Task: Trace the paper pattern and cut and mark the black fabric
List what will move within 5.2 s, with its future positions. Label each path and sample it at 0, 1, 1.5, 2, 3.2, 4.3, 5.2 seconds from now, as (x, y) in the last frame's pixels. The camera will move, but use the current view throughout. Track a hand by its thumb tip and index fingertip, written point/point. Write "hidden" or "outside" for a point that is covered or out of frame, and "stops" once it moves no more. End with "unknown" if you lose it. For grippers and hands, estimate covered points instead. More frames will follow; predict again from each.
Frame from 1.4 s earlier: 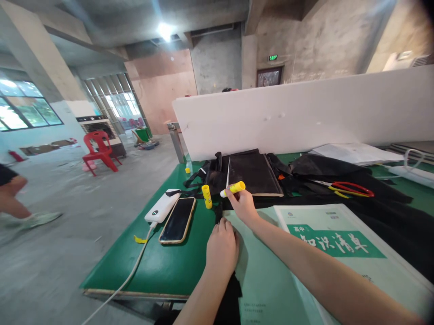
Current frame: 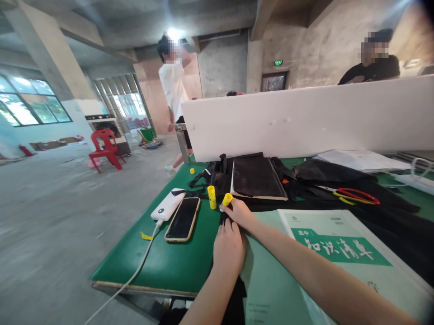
yellow glue stick: (227, 200) (242, 190) (238, 192) (232, 202) (230, 202) (249, 185) (266, 172)
left hand: (237, 234)/(236, 228) (239, 234)/(236, 227) (239, 234)/(237, 227) (239, 233)/(237, 227) (240, 233)/(238, 229) (245, 235)/(256, 222) (241, 231)/(239, 218)
right hand: (222, 205)/(223, 204) (235, 192)/(234, 197) (231, 196)/(232, 200) (226, 204)/(229, 204) (228, 202)/(229, 200) (242, 185)/(241, 188) (264, 178)/(258, 170)

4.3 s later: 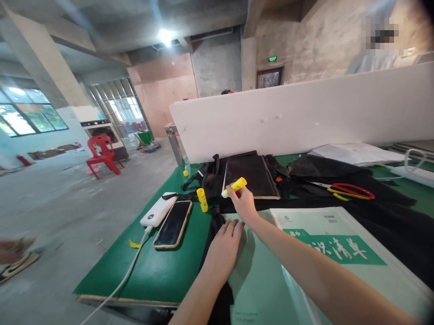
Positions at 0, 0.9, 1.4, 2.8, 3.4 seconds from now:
yellow glue stick: (235, 187) (253, 172) (251, 176) hidden (280, 189)
left hand: (233, 239)/(245, 225) (230, 235)/(228, 221) (230, 235)/(229, 221) (237, 233)/(229, 216) (234, 233)/(229, 217)
right hand: (229, 187)/(229, 190) (253, 178)/(247, 169) (247, 183)/(241, 181) (275, 173)/(278, 171) (226, 204)/(232, 213)

